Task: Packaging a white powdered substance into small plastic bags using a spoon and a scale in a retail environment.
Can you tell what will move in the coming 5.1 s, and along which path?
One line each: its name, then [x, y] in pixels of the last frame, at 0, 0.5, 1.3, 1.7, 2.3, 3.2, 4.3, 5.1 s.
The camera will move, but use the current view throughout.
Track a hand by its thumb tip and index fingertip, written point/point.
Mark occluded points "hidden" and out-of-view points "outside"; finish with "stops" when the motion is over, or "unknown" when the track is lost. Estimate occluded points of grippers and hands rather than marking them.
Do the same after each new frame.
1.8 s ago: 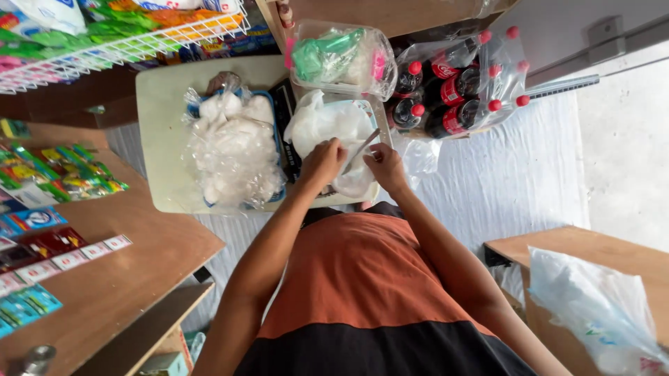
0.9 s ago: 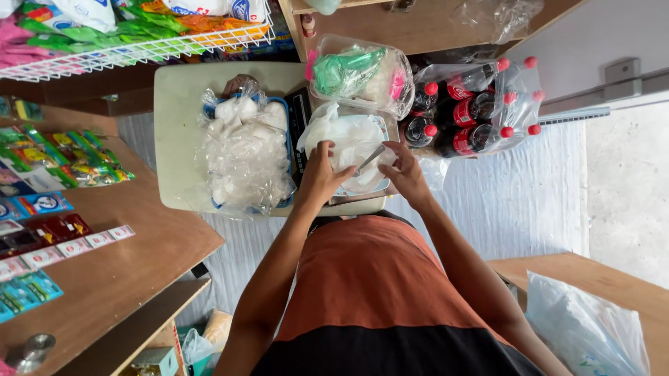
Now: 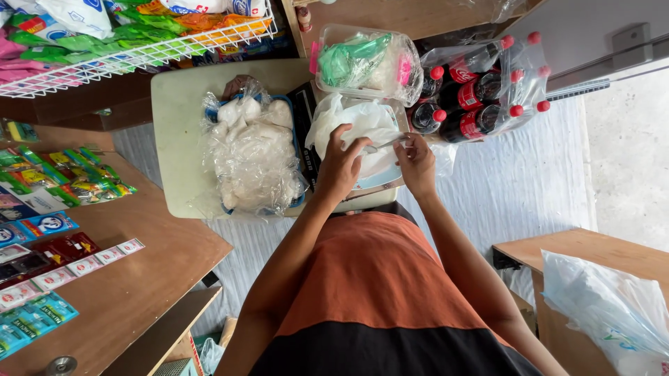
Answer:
green pack of plastic bags: [351, 61] [351, 61] [359, 58] [358, 62] [373, 82] [363, 99] [366, 112] [352, 125]
left hand: [360, 158]/[367, 141] [344, 103]/[337, 91] [368, 87]/[356, 75] [356, 87]/[353, 82] [362, 113]/[363, 94] [365, 115]/[363, 105] [297, 97]/[305, 101] [342, 135]/[335, 125]
right hand: [395, 143]/[401, 138] [398, 140]/[414, 122] [391, 129]/[399, 114] [397, 119]/[402, 110] [389, 104]/[407, 69] [364, 113]/[370, 87] [381, 123]/[383, 103] [347, 159]/[349, 131]

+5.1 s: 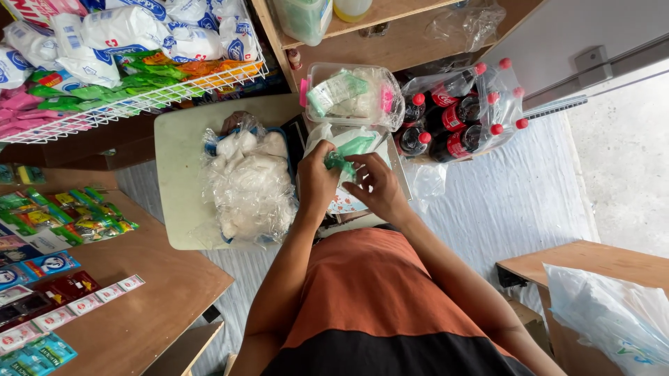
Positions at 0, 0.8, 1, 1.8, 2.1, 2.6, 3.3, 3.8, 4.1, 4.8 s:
green pack of plastic bags: [349, 154] [339, 171] [347, 123] [341, 110] stops
small clear plastic bag: hidden hidden [306, 197] [313, 197] [345, 193] [386, 219] [387, 217] [364, 204] [354, 189] [354, 194]
left hand: [340, 161]/[334, 153] [348, 174]/[335, 163] [316, 161]/[310, 152] [297, 169]/[291, 160] [323, 176]/[318, 173] [347, 216]/[349, 208] [350, 223]/[356, 229] [324, 202]/[329, 202] [312, 186]/[314, 180] [340, 183]/[342, 183]
right hand: [346, 185]/[347, 159] [349, 179]/[338, 152] [352, 137]/[351, 114] [359, 162]/[362, 135] [364, 208]/[358, 187] [426, 194]/[415, 195] [425, 187]/[420, 194] [405, 181]/[398, 186] [393, 179]/[390, 174] [362, 178]/[365, 180]

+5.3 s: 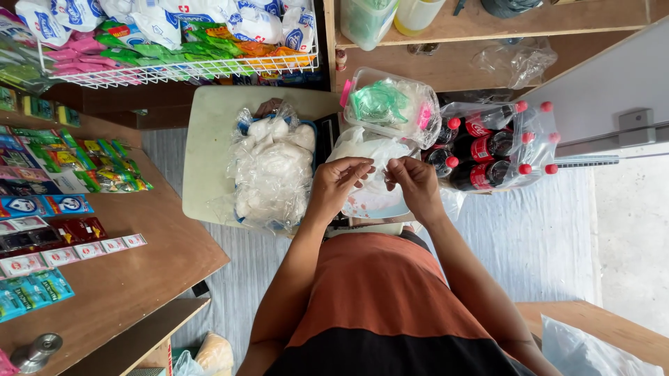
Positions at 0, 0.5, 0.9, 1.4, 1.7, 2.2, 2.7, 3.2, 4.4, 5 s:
small clear plastic bag: [376, 182] [371, 182] [374, 184] [368, 183] [371, 186] [374, 183] [370, 185] [373, 188] [371, 195] [370, 193]
left hand: [367, 167]/[371, 163] [369, 170]/[369, 172] [368, 174]/[365, 179] [366, 171]/[364, 169] [366, 177]/[365, 174] [369, 171]/[370, 174] [363, 164]/[367, 164] [370, 175]/[374, 169] [364, 176]/[367, 172] [369, 180]/[367, 174]
right hand: [390, 165]/[386, 174] [376, 176]/[372, 168] [382, 170]/[381, 176] [376, 179]/[373, 174] [382, 170]/[381, 178] [387, 165]/[387, 185] [379, 180]/[375, 173] [381, 176]/[377, 182] [383, 173]/[377, 172] [380, 179]/[379, 165]

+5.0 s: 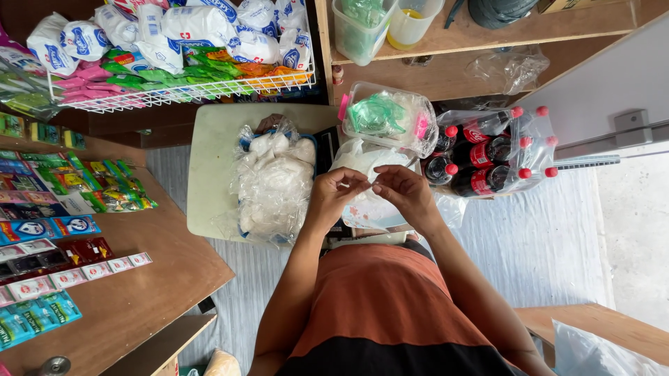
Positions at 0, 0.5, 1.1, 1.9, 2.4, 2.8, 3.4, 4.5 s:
small clear plastic bag: [369, 201] [370, 199] [363, 172] [361, 167] [354, 156] [360, 166] [364, 163] [353, 176]
left hand: [367, 188]/[365, 181] [381, 191]/[366, 187] [351, 172]/[352, 172] [350, 185]/[355, 182] [350, 178]/[354, 168] [359, 185]/[356, 166] [337, 177]/[343, 169] [367, 200]/[344, 151]
right hand: [378, 186]/[377, 173] [371, 187]/[369, 186] [377, 185]/[380, 181] [368, 186]/[374, 183] [364, 192]/[364, 184] [387, 165]/[381, 166] [386, 173]/[389, 155] [371, 174]/[377, 178]

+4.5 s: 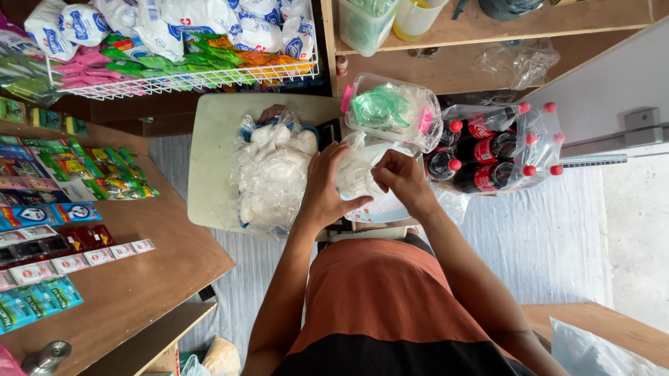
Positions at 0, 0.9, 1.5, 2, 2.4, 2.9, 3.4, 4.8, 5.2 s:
metal spoon: hidden [390, 181] [410, 176] [410, 183] [419, 182] [413, 173] [387, 185] [407, 185] [412, 185]
small clear plastic bag: [355, 172] [362, 174] [372, 175] [369, 175] [368, 178] [367, 180] [369, 179] [374, 177] [367, 179]
left hand: [369, 197]/[346, 147] [373, 179]/[363, 170] [387, 182]/[382, 177] [382, 182]/[376, 165] [379, 181]/[369, 160] [378, 188]/[372, 160] [379, 185]/[371, 161] [380, 187]/[375, 164] [376, 187]/[368, 164]
right hand: [373, 171]/[379, 175] [400, 172]/[407, 173] [422, 182]/[419, 181] [436, 180]/[426, 182] [452, 178]/[443, 181] [453, 164]/[442, 168] [395, 195]/[388, 187] [425, 181]/[417, 183] [443, 182]/[434, 185]

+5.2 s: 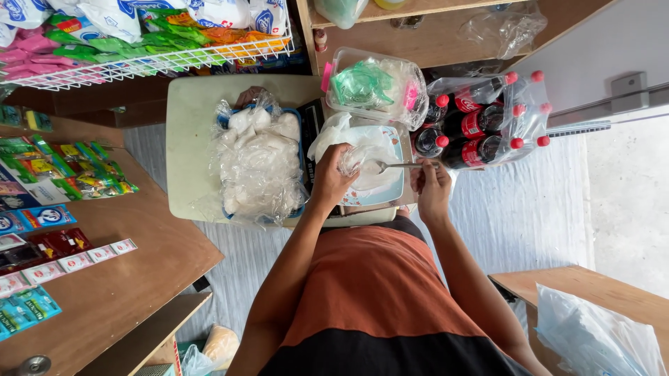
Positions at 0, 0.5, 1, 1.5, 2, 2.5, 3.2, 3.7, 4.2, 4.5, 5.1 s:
metal spoon: [397, 165] [405, 156] [376, 159] [383, 170] [385, 168] [387, 173] [396, 158] [361, 163] [371, 173] [382, 172] [382, 169]
left hand: [359, 170]/[350, 146] [362, 171]/[352, 146] [362, 167]/[350, 144] [360, 172]/[355, 148] [367, 172]/[363, 145] [357, 171]/[352, 147] [355, 174]/[348, 148] [357, 167]/[345, 147] [351, 173]/[345, 150] [360, 176]/[354, 150] [365, 170]/[359, 145]
right hand: [428, 161]/[420, 164] [447, 151]/[437, 153] [394, 172]/[390, 170] [394, 175]/[389, 169] [406, 167]/[400, 167] [409, 166]/[398, 168] [437, 151]/[426, 155] [374, 172]/[368, 167] [388, 178]/[383, 175] [393, 175]/[388, 170] [403, 163]/[398, 166]

